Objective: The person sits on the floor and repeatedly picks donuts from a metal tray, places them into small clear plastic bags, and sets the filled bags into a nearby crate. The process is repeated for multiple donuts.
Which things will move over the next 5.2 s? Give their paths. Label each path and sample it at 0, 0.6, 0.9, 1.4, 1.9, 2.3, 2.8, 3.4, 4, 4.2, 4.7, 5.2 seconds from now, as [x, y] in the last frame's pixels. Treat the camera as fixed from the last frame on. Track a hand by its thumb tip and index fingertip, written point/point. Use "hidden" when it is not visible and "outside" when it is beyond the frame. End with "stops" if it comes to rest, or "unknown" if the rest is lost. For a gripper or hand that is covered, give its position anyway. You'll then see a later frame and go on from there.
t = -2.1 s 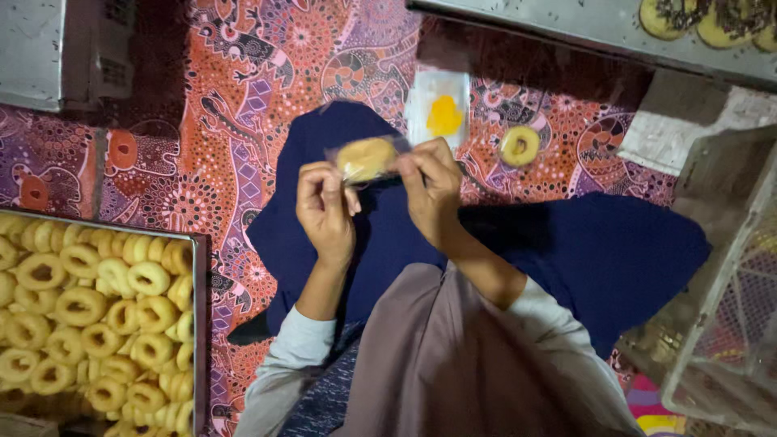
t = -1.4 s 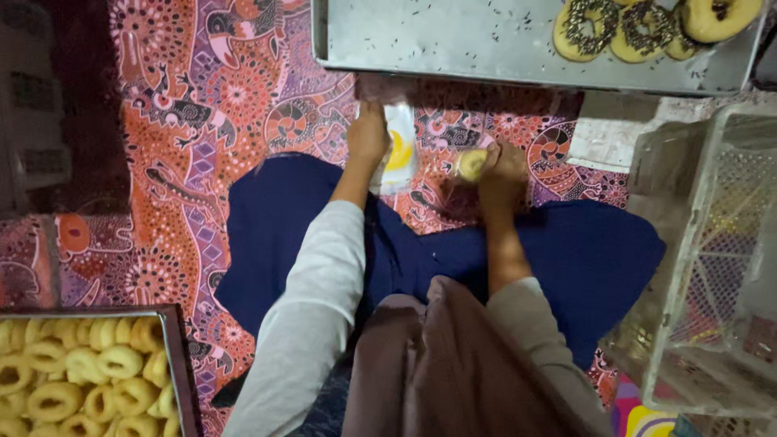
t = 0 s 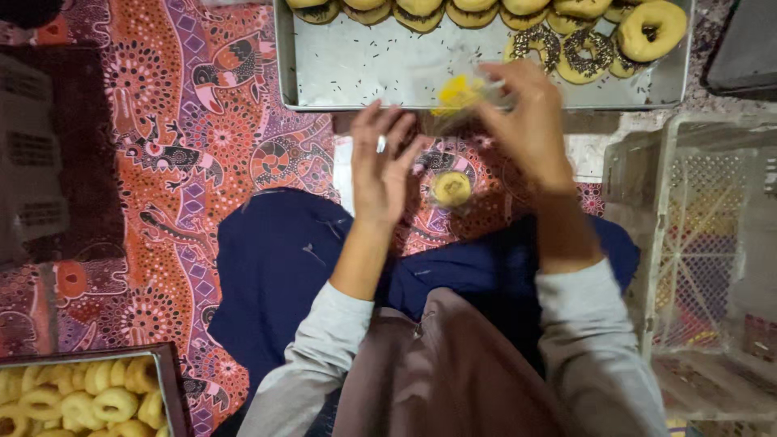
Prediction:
chocolate sprinkle donut: [534, 50] [534, 50] [534, 50] [534, 50] [534, 50] [516, 60] [389, 149] [295, 305] [300, 307] [274, 310] [290, 287] [333, 262]
clear plastic bag with yellow logo: [461, 97] [401, 196] [409, 235] [404, 195] [410, 146] [366, 121] [370, 141] [265, 334] [267, 337] [231, 337] [265, 307] [322, 277]
left hand: [377, 135]/[382, 115] [398, 170]/[390, 149] [404, 187]/[409, 179] [386, 171]/[385, 165] [396, 125]/[381, 89] [320, 103]/[348, 92] [340, 129]/[361, 97] [269, 286]/[284, 277] [288, 287]/[294, 276] [253, 297]/[251, 278] [264, 288]/[270, 282] [324, 279]/[321, 285]
right hand: [475, 100]/[480, 75] [409, 239]/[407, 231] [422, 221]/[404, 201] [448, 195]/[444, 179] [428, 182]/[423, 154] [492, 92]/[542, 44] [389, 172]/[403, 126] [303, 287]/[308, 269] [287, 277]/[258, 253] [334, 266]/[323, 240] [313, 260]/[308, 258] [366, 254]/[361, 246]

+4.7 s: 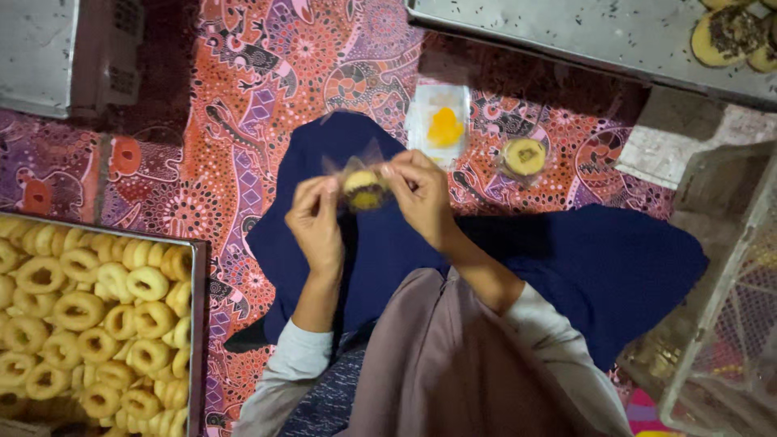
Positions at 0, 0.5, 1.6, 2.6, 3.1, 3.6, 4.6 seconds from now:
bagged donut: hidden hidden [557, 176] [775, 342] hidden hidden hidden
bagged donut: [524, 157] [524, 157] [566, 175] [762, 338] hidden hidden hidden
chocolate sprinkle donut: [363, 189] [410, 178] [601, 177] [759, 336] hidden hidden hidden
clear plastic bag with yellow logo: [362, 185] [400, 181] [564, 175] [739, 332] hidden hidden hidden
clear plastic bag with yellow logo: [439, 123] [439, 123] [439, 123] [439, 123] [439, 123] [443, 110] [521, 67]
left hand: [335, 184]/[340, 181] [390, 195]/[385, 200] [532, 200]/[535, 174] [393, 94]/[388, 71] [351, 72]/[348, 65] [427, 86]/[428, 77] [481, 81]/[489, 60]
right hand: [389, 170]/[383, 168] [430, 185]/[425, 177] [559, 188]/[560, 161] [734, 330]/[761, 337] [650, 369]/[646, 360] [578, 144]/[576, 137] [497, 91]/[508, 58]

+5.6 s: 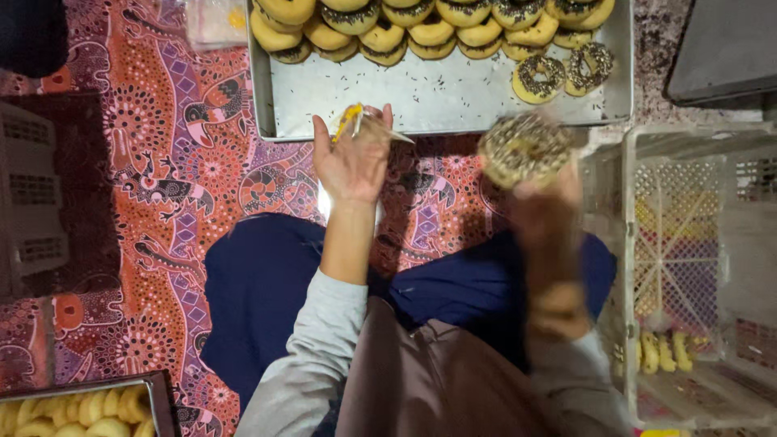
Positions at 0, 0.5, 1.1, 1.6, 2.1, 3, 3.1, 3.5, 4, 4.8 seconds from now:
chocolate sprinkle donut: [526, 151] [444, 214] [416, 224] [393, 217] [330, 283] [265, 338] [239, 358] [261, 301] [261, 333] [283, 270]
clear plastic bag with yellow logo: [362, 129] [356, 165] [355, 184] [375, 209] [319, 291] [269, 326] [230, 353] [264, 293] [264, 325] [292, 264]
left hand: [311, 117]/[351, 112] [325, 133]/[345, 122] [324, 148]/[345, 137] [354, 160]/[369, 148] [356, 295]/[344, 271] [257, 317]/[260, 306] [238, 323]/[237, 310] [247, 302]/[252, 284] [247, 312]/[251, 298] [279, 274]/[281, 279]
right hand: [511, 171]/[544, 119] [438, 222]/[453, 179] [409, 233]/[425, 198] [408, 234]/[407, 196] [359, 273]/[345, 240] [308, 264]/[294, 243] [330, 269]/[321, 245] [309, 293]/[293, 285] [294, 308]/[283, 287] [327, 252]/[330, 248]

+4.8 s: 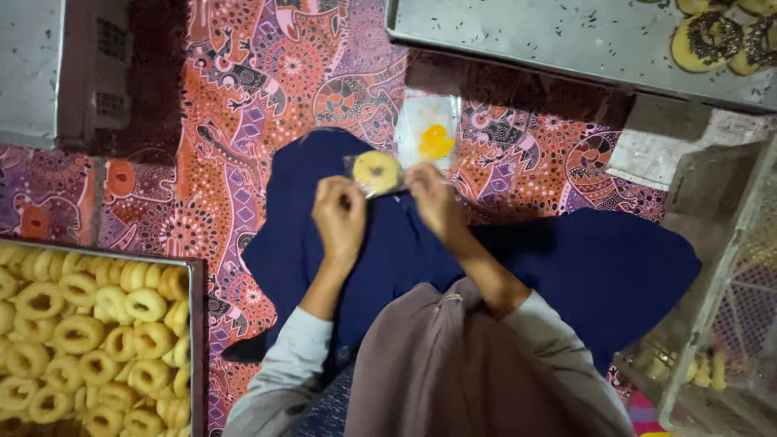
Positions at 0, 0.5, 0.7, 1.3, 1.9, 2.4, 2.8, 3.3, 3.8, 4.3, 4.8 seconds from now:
chocolate sprinkle donut: [376, 172] [511, 145] [509, 151] stops
clear plastic bag with yellow logo: [376, 172] [511, 144] hidden hidden hidden hidden [507, 151] stops
chocolate sprinkle donut: [707, 42] [707, 42] [707, 42] [707, 42] [707, 42] [686, 33] [642, 76] [573, 41] [359, 200] [354, 189] [336, 206]
clear plastic bag with yellow logo: [430, 132] [440, 130] [444, 132] [500, 95] [599, 26] outside outside [583, 8] [361, 196] [356, 181] [333, 204]
left hand: [356, 182]/[356, 187] [429, 116]/[430, 100] [431, 127]/[433, 108] [464, 84]/[462, 66] [530, 21]/[544, 23] outside outside [543, 81]/[526, 29] [338, 178]/[347, 175] [333, 186]/[337, 175] [287, 176]/[309, 165]
right hand: [403, 176]/[407, 172] [516, 133]/[527, 120] [490, 110]/[510, 97] [499, 111]/[506, 87] [567, 82]/[590, 43] [654, 60]/[705, 14] [622, 97]/[652, 46] [543, 79]/[591, 13] [380, 199]/[381, 185] [378, 146]/[373, 126] [369, 193]/[355, 180]

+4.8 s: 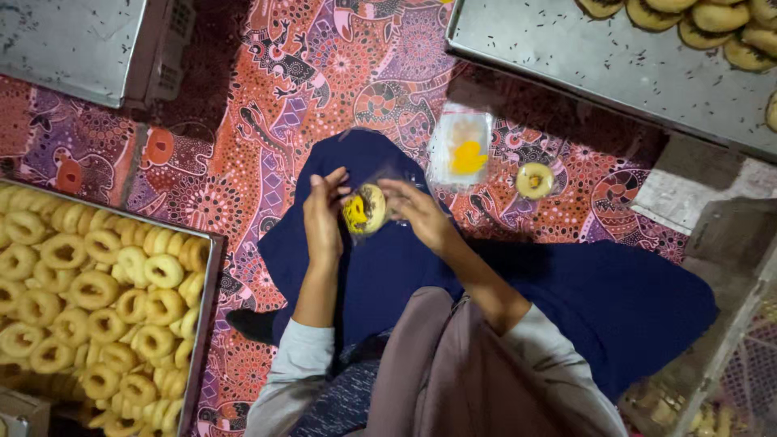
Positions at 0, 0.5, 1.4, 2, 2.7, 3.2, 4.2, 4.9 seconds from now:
chocolate sprinkle donut: [367, 209] [361, 275] [417, 197] [545, 181] stops
clear plastic bag with yellow logo: [367, 206] [366, 267] [416, 197] [545, 181] stops
chocolate sprinkle donut: outside outside outside outside outside outside [619, 88] [388, 239]
clear plastic bag with yellow logo: [461, 148] [461, 148] [461, 148] [473, 150] [603, 95] [612, 75] [633, 65] [396, 219]
left hand: [322, 173]/[344, 165] [349, 241]/[345, 253] [400, 212]/[397, 211] [476, 143]/[479, 136] [585, 132]/[582, 95] [576, 30]/[589, 44] [577, 148]/[570, 116] [369, 199]/[376, 198]
right hand: [396, 200]/[383, 185] [427, 262]/[424, 262] [442, 211]/[445, 200] [523, 134]/[548, 122] [569, 152]/[588, 114] [738, 114]/outside [595, 118]/[653, 66] [397, 229]/[396, 224]

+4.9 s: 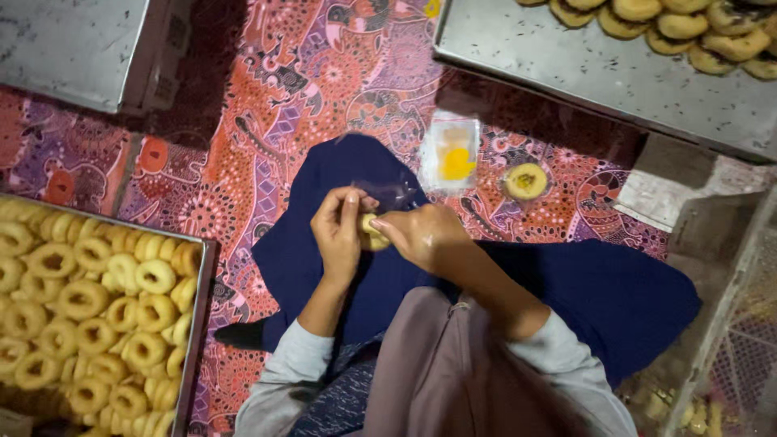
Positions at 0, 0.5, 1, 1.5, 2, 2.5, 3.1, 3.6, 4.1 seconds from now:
chocolate sprinkle donut: hidden hidden hidden hidden hidden [528, 170] [565, 194] [718, 374] hidden
clear plastic bag with yellow logo: hidden hidden hidden hidden hidden [528, 170] [565, 194] [718, 374] hidden
chocolate sprinkle donut: [526, 181] [526, 181] [526, 181] [526, 181] [526, 181] [523, 171] [555, 190] [718, 372] hidden
clear plastic bag with yellow logo: [526, 181] [526, 181] [526, 181] [526, 181] [526, 181] [523, 171] [555, 190] [718, 372] hidden
chocolate sprinkle donut: [374, 231] [384, 210] [389, 223] [375, 200] [390, 190] [526, 167] [562, 184] [722, 368] hidden
clear plastic bag with yellow logo: [381, 211] [385, 202] [389, 212] [374, 199] [387, 191] [523, 169] [553, 186] [720, 369] hidden
clear plastic bag with yellow logo: [452, 154] [452, 154] [452, 154] [452, 154] [452, 154] [452, 154] [452, 154] [468, 153] [515, 159]
left hand: [356, 194]/[363, 193] [363, 197]/[369, 188] [349, 194]/[369, 191] [337, 188]/[345, 191] [374, 204]/[373, 212] [518, 168]/[497, 170] [532, 199]/[527, 185] [465, 130]/[463, 118] [506, 159]/[520, 149]
right hand: [383, 222]/[381, 217] [399, 181]/[392, 156] [404, 202]/[384, 193] [393, 198]/[390, 191] [422, 202]/[420, 197] [532, 165]/[550, 152] [562, 178]/[552, 170] [711, 374]/[715, 374] [576, 169]/[584, 143]

